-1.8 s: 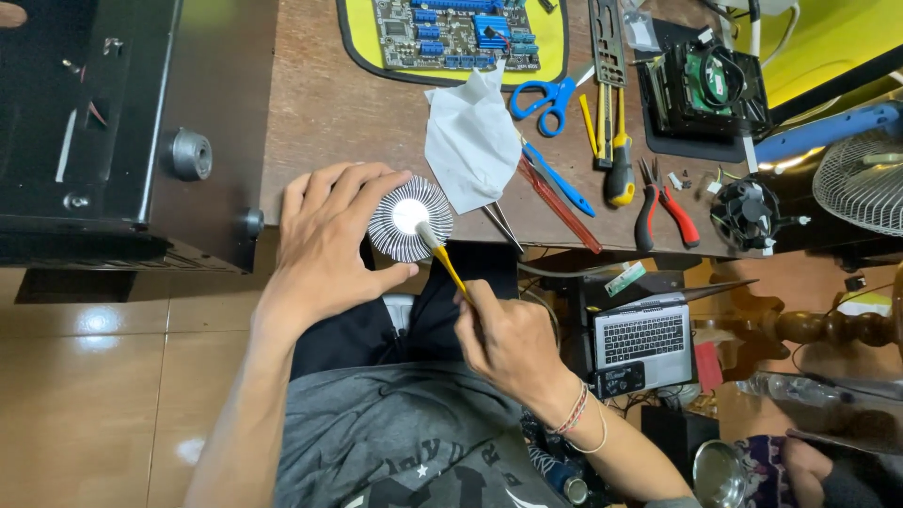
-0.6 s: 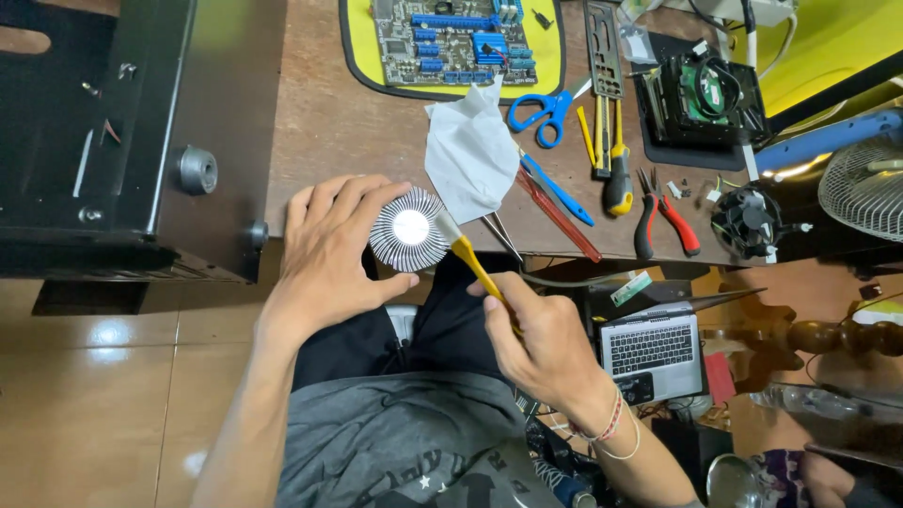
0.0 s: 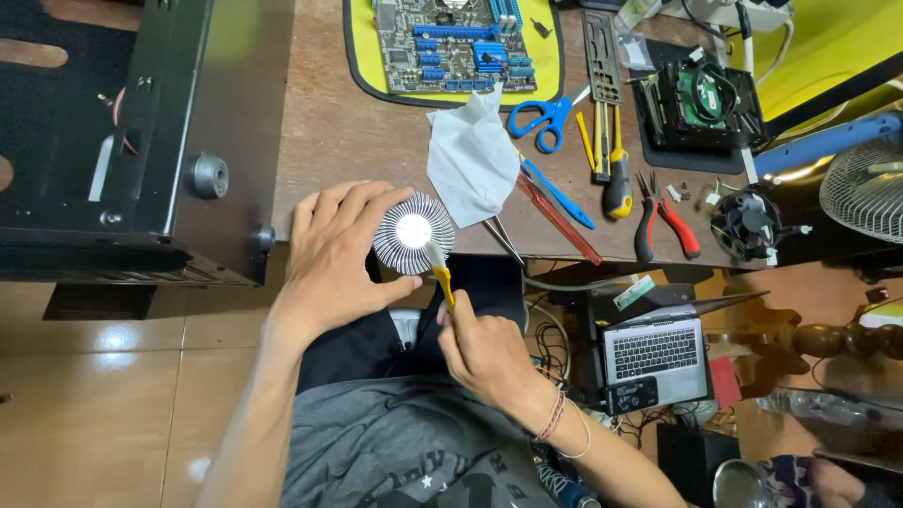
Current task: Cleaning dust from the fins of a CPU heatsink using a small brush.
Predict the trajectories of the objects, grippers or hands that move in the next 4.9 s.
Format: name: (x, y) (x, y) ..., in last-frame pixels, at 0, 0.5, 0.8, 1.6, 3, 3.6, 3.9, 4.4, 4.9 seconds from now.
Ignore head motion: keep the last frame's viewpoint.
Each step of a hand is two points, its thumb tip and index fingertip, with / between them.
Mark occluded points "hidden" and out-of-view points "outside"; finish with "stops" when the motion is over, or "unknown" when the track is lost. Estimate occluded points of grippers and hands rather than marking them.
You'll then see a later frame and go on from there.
small yellow-handled brush: (447, 289) (438, 299) (436, 299) (455, 294) (448, 286) (435, 313) (459, 292) (455, 294) (462, 293)
right hand: (447, 323)/(450, 310) (440, 325)/(438, 319) (438, 326)/(439, 320) (468, 313)/(462, 313) (461, 321)/(453, 311) (449, 338)/(448, 333) (478, 322)/(467, 320) (468, 332)/(468, 324) (474, 309)/(464, 311)

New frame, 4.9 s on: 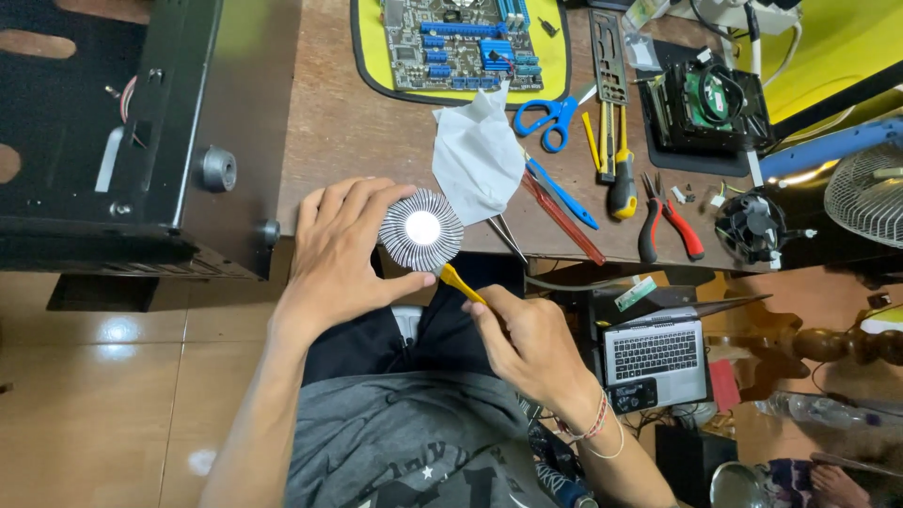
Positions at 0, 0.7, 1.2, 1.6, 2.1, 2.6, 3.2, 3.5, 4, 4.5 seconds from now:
round finned aluminium CPU heatsink: (422, 229) (404, 219) (408, 225) stops
small yellow-handled brush: (468, 292) (481, 282) (460, 277) (453, 296) (464, 286) (449, 278) (437, 293) (462, 286) (455, 275) (447, 283)
left hand: (428, 284)/(410, 190) (425, 272)/(387, 175) (422, 280)/(393, 181) stops
right hand: (480, 308)/(470, 309) (494, 302)/(490, 278) (466, 293)/(466, 267) (460, 310)/(451, 289) (469, 300)/(471, 270) (468, 307)/(457, 281) (455, 313)/(443, 297) (479, 308)/(467, 287) (472, 298)/(464, 273) (465, 310)/(453, 285)

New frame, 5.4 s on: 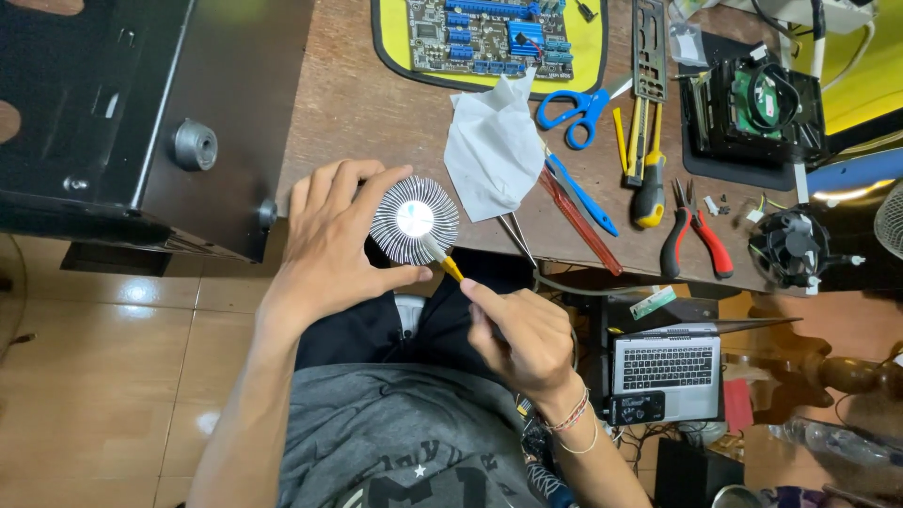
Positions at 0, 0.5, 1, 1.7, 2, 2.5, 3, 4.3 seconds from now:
round finned aluminium CPU heatsink: (415, 220) (417, 220) (414, 219) (409, 220) (412, 225) (407, 212) (450, 233) (511, 48)
small yellow-handled brush: (460, 278) (458, 291) (468, 283) (489, 288) (489, 282) (511, 286) (508, 217) (570, 20)
left hand: (425, 279)/(406, 170) (432, 276)/(406, 172) (442, 274)/(400, 171) (433, 269)/(394, 172) (433, 273)/(399, 178) (420, 258)/(386, 159) (426, 290)/(456, 173) (495, 101)/outside
right hand: (479, 306)/(469, 284) (476, 315)/(463, 295) (482, 306)/(470, 285) (494, 298)/(502, 282) (490, 293)/(499, 275) (514, 295)/(523, 276) (506, 250)/(497, 215) (556, 52)/(544, 28)

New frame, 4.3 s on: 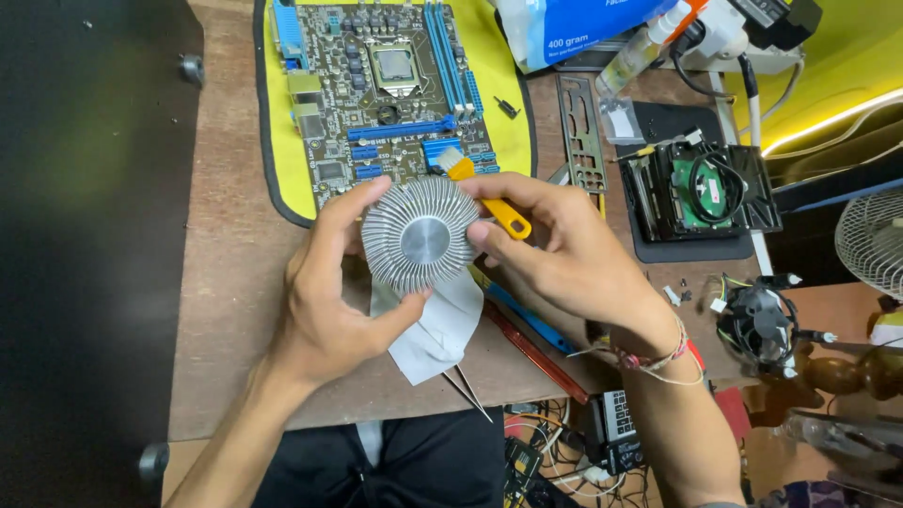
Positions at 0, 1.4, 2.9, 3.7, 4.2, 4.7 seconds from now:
round finned aluminium CPU heatsink: (422, 237) (482, 213) (489, 206) stops
small yellow-handled brush: (485, 195) (535, 187) stops
left hand: (417, 290)/(377, 180) (490, 260)/(480, 144) (488, 256)/(462, 145) (491, 250)/(469, 150) stops
right hand: (475, 238)/(458, 200) (533, 204)/(505, 199) (548, 210)/(515, 195) (547, 205)/(513, 194) (548, 207)/(513, 193) (550, 212)/(515, 193)

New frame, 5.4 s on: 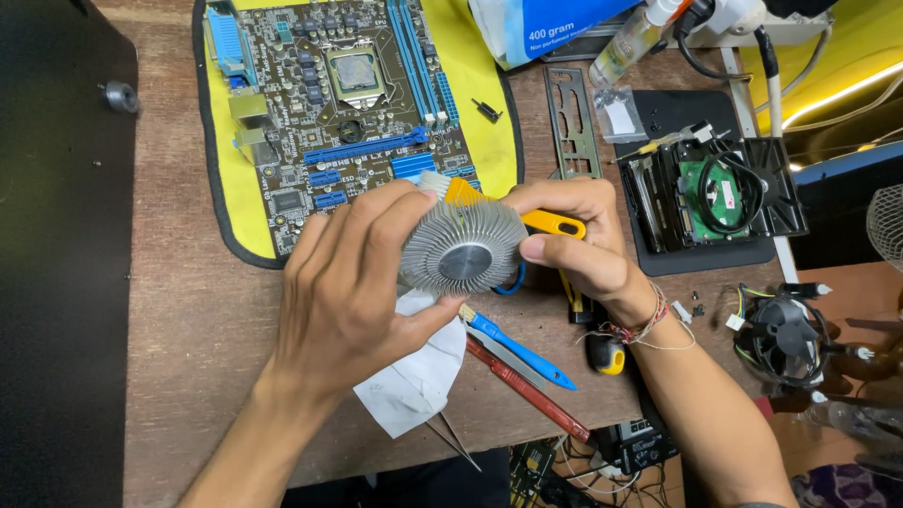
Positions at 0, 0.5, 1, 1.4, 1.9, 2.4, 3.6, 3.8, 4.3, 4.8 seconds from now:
round finned aluminium CPU heatsink: (464, 250) (469, 250) (473, 249) (474, 247) (477, 248) (474, 245) (469, 251) (469, 249) (458, 227) (461, 229)
small yellow-handled brush: (523, 216) (523, 214) (528, 213) (531, 211) (531, 212) (533, 211) (535, 219) (535, 218) (505, 170) (524, 199)
left hand: (454, 283)/(429, 194) (458, 280)/(440, 205) (478, 289)/(449, 198) (481, 288)/(444, 190) (487, 293)/(456, 193) (489, 298)/(438, 183) (480, 307)/(428, 178) (473, 298)/(430, 178) (439, 266)/(424, 202) (408, 260)/(418, 185)
right hand: (537, 258)/(499, 226) (540, 254)/(495, 223) (543, 245)/(500, 223) (544, 243)/(499, 225) (540, 239)/(498, 226) (546, 242)/(505, 226) (543, 264)/(511, 237) (542, 263)/(512, 238) (523, 237)/(499, 197) (517, 225)/(495, 212)

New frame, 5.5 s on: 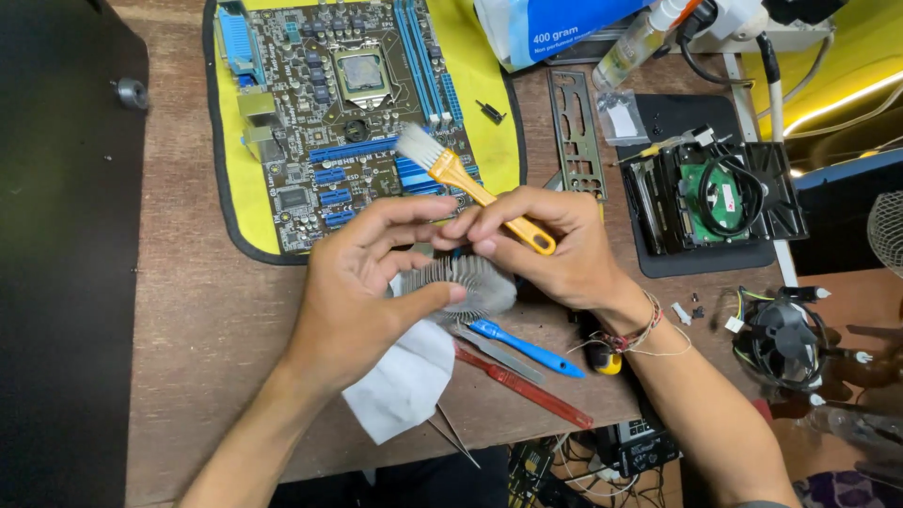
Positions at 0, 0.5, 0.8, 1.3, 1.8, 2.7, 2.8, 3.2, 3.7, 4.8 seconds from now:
round finned aluminium CPU heatsink: (460, 286) (452, 264) (454, 261) (453, 257) (404, 220) (280, 505) (280, 504) (276, 506) (291, 507) (294, 506)
small yellow-handled brush: (476, 190) (498, 172) (506, 167) (512, 163) (576, 172) outside outside outside outside outside
left hand: (459, 304)/(448, 209) (414, 239)/(391, 190) (399, 223)/(400, 185) (427, 255)/(429, 204) (380, 224)/(370, 175) (262, 474)/(273, 422) (260, 476)/(273, 423) outside/(259, 452) outside/(279, 448) outside/(285, 451)
right hand: (481, 252)/(475, 237) (500, 247)/(497, 205) (510, 247)/(508, 207) (529, 217)/(515, 201) (589, 177)/(560, 160) outside outside outside outside outside

